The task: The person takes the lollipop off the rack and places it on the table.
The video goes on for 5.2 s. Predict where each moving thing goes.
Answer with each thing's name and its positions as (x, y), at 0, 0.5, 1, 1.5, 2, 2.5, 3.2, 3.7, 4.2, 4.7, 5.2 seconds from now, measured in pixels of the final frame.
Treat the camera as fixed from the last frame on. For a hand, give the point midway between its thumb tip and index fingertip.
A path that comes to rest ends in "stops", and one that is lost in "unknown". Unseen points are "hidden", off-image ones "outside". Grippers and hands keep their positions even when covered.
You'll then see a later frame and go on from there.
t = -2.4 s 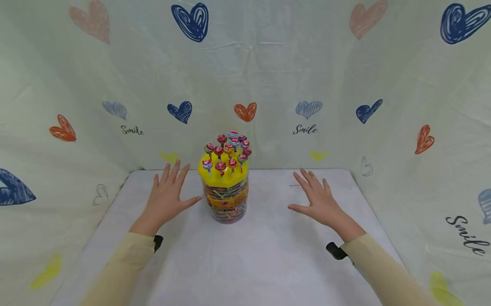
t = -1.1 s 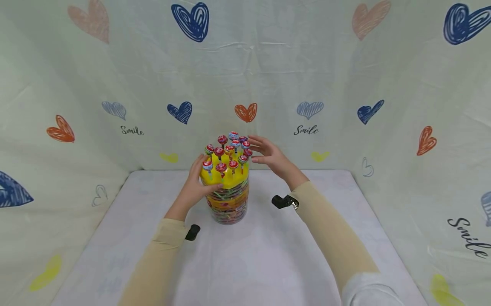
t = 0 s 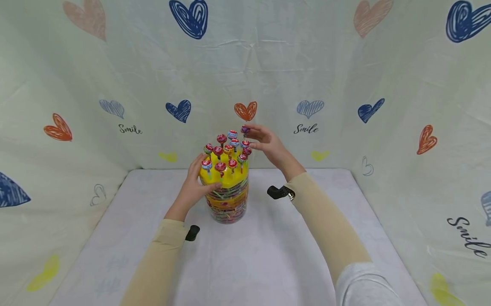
purple lollipop with green stick: (245, 131) (263, 136) (268, 155) (266, 170) (264, 187) (263, 199) stops
right hand: (244, 134) (262, 138) (266, 159) (264, 173) (261, 191) (261, 201) (259, 205) (259, 205) (264, 199) (259, 179) (252, 158)

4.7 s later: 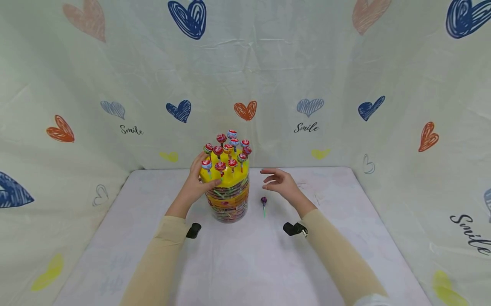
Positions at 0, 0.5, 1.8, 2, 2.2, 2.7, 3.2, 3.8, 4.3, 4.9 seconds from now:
blue lollipop with yellow stick: (245, 144) (245, 144) (248, 140) (256, 138) (263, 142) (269, 163) (272, 181) (272, 198) stops
right hand: (260, 178) (251, 158) (246, 147) (254, 145) (261, 148) (266, 167) (269, 184) (270, 202) (269, 204) (268, 205)

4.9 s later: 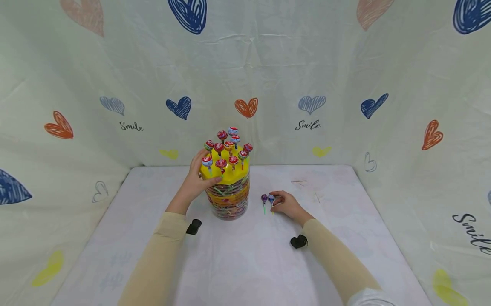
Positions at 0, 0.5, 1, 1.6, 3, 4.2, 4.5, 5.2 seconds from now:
dark red lollipop with green stick: (248, 148) (248, 148) (248, 148) (248, 148) (260, 147) (278, 190) (279, 197) (278, 198)
right hand: (268, 203) (268, 203) (268, 187) (255, 163) (258, 157) (277, 195) (278, 201) (275, 203)

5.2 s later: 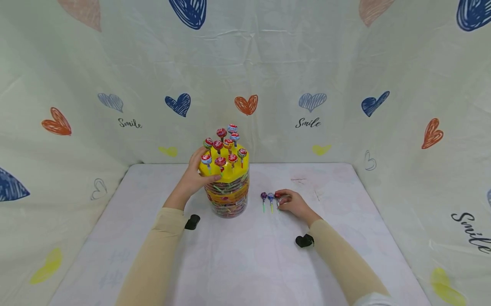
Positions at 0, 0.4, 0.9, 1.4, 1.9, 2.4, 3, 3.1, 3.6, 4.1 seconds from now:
green lollipop with red stick: (242, 153) (242, 153) (242, 153) (242, 153) (242, 153) (241, 154) (244, 150) (248, 149) (263, 162) (274, 177)
right hand: (274, 202) (274, 202) (274, 190) (258, 172) (245, 167) (240, 165) (243, 161) (246, 160) (263, 170) (274, 184)

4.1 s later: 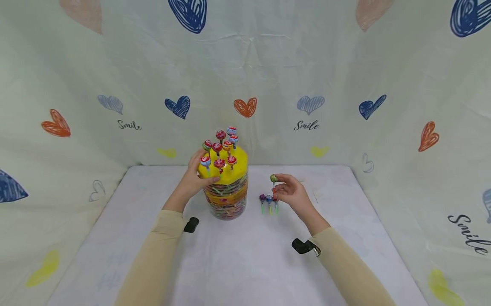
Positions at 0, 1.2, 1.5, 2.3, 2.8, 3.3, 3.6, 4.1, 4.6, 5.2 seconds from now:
green lollipop with red stick: (273, 179) (284, 197) (283, 199) stops
right hand: (273, 186) (284, 203) (282, 204) (280, 204) (282, 203) (276, 187) (264, 179) (236, 176) (229, 175) (229, 172)

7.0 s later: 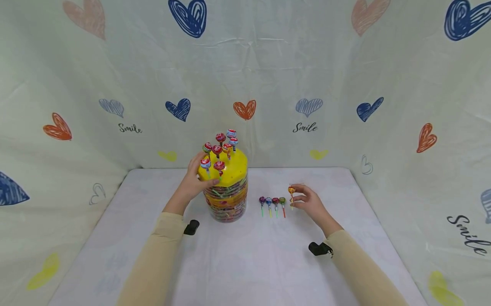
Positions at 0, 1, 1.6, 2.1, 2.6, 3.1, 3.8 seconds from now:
orange lollipop with red-topped wrapper: (292, 191) (289, 199) stops
right hand: (290, 196) (288, 204) stops

